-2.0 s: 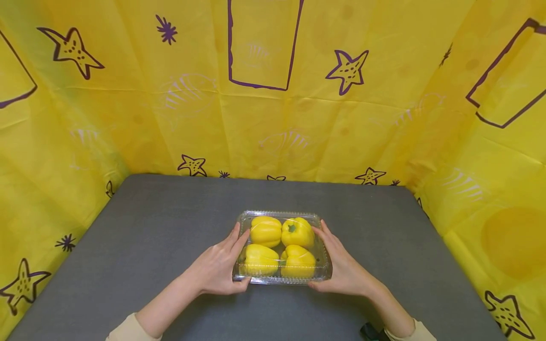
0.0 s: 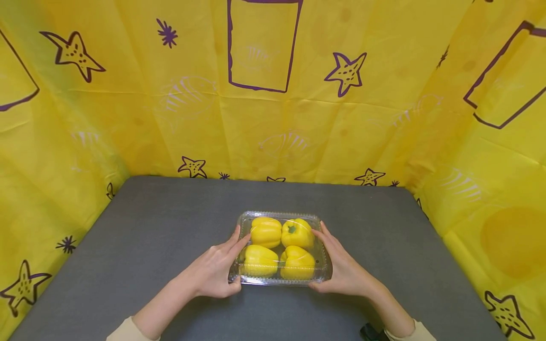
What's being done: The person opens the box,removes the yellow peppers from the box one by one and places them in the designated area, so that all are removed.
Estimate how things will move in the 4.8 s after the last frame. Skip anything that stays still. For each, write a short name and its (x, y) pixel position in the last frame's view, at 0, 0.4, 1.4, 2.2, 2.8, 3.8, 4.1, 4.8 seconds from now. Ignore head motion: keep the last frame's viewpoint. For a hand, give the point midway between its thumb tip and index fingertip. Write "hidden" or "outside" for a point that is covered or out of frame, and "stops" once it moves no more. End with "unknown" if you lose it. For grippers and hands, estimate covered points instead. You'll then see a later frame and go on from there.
clear plastic hinged box: (282, 247) (282, 247) (282, 247) (282, 247) (282, 245) (281, 244) (282, 243) (282, 236)

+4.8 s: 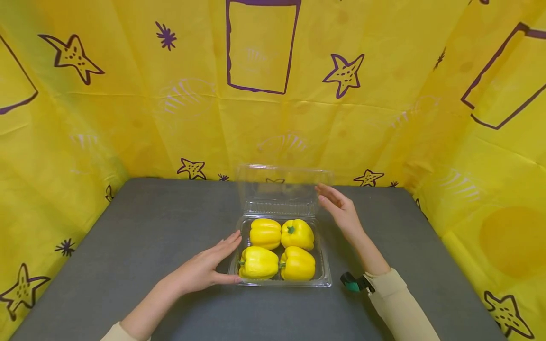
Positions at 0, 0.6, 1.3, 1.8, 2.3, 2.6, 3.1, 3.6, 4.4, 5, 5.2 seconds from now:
right hand: (316, 192) (313, 191) (309, 196) (310, 199) (309, 201) (309, 204) (315, 199) (310, 208) (303, 233) stops

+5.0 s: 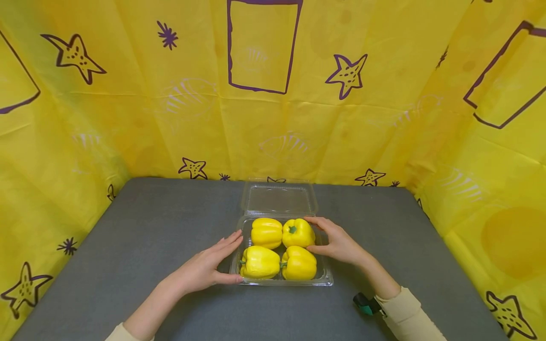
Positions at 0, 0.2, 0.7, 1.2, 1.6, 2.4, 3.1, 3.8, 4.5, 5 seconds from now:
yellow bell pepper: (299, 233) (299, 233) (299, 233) (298, 233) (299, 233) (302, 227) (323, 216) (339, 211) (339, 207) (333, 206)
right hand: (303, 236) (303, 236) (302, 236) (302, 237) (302, 237) (307, 230) (329, 216) (345, 210) (344, 205) (337, 203)

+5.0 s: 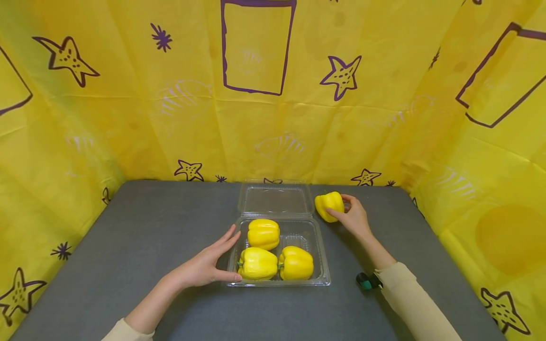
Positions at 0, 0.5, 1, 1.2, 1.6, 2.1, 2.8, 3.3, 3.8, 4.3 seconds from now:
right hand: (334, 203) (331, 203) (330, 203) (330, 203) (330, 204) (329, 205) (332, 206) (333, 204) (326, 208) (314, 221)

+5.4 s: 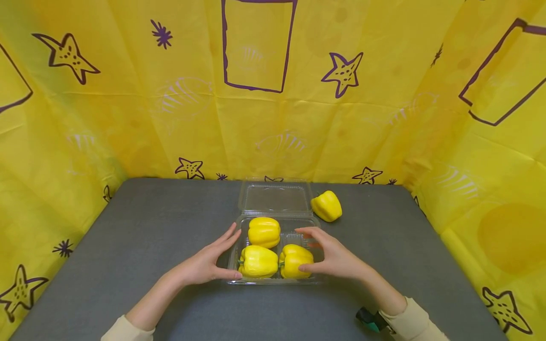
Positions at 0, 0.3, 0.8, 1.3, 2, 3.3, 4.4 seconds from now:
yellow bell pepper: (296, 261) (296, 261) (296, 260) (297, 260) (297, 259) (305, 236) (319, 224)
right hand: (294, 251) (292, 256) (290, 260) (288, 261) (288, 260) (302, 236) (323, 223)

